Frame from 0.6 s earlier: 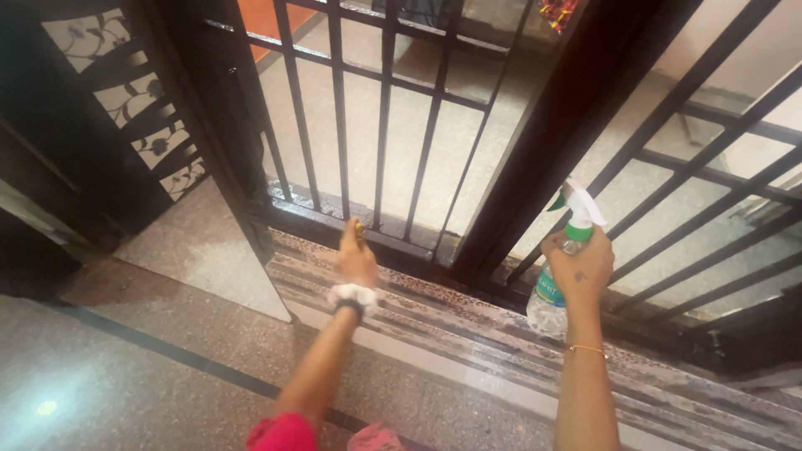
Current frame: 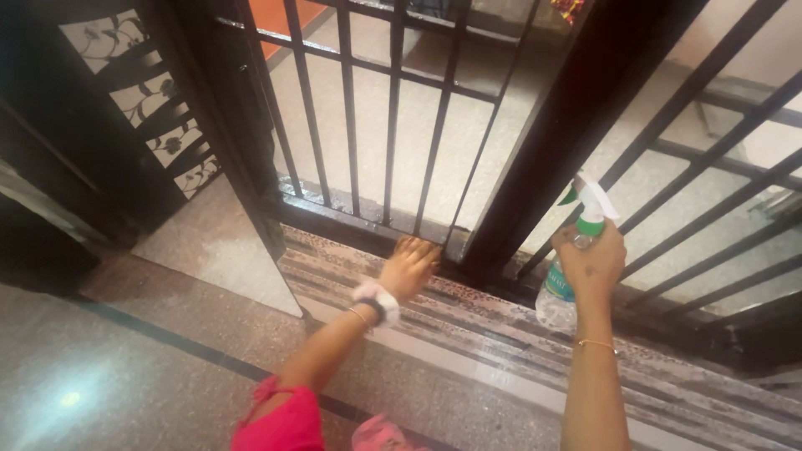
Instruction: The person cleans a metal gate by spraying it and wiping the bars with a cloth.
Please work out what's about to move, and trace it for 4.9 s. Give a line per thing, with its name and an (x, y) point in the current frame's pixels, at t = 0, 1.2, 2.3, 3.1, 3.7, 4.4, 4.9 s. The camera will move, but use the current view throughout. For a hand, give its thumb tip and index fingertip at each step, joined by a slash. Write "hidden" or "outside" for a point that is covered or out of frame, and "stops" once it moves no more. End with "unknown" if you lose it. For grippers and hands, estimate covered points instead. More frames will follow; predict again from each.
clear spray bottle with green and white trigger: (573, 256) (575, 255) (579, 259) (582, 262) (579, 259) (583, 264) (555, 249)
small yellow-brown cleaning cloth: (426, 251) (428, 245) (464, 237) (383, 236) (430, 247) (419, 241) (391, 229)
left hand: (437, 264)/(441, 245) (435, 256)/(432, 254) (453, 278)/(463, 236) (379, 247)/(382, 230) (439, 256)/(441, 245) (425, 250)/(426, 238) (400, 230)/(401, 230)
right hand: (564, 230)/(585, 225) (559, 235)/(574, 227) (566, 234)/(585, 228) (567, 237)/(592, 227) (566, 236)/(587, 228) (558, 249)/(585, 228) (561, 225)/(573, 212)

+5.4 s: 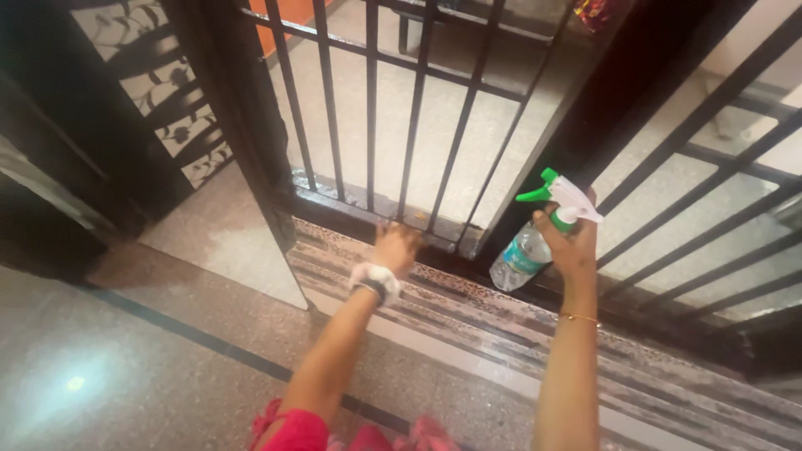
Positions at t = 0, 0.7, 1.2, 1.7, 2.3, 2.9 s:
small yellow-brown cleaning cloth: (407, 234) (365, 224) (356, 225) (390, 238) (436, 246) (464, 245)
left hand: (418, 242)/(424, 242) (377, 233)/(373, 226) (366, 219)/(352, 217) (407, 243)/(404, 239) (433, 260)/(445, 248) (459, 270)/(467, 239)

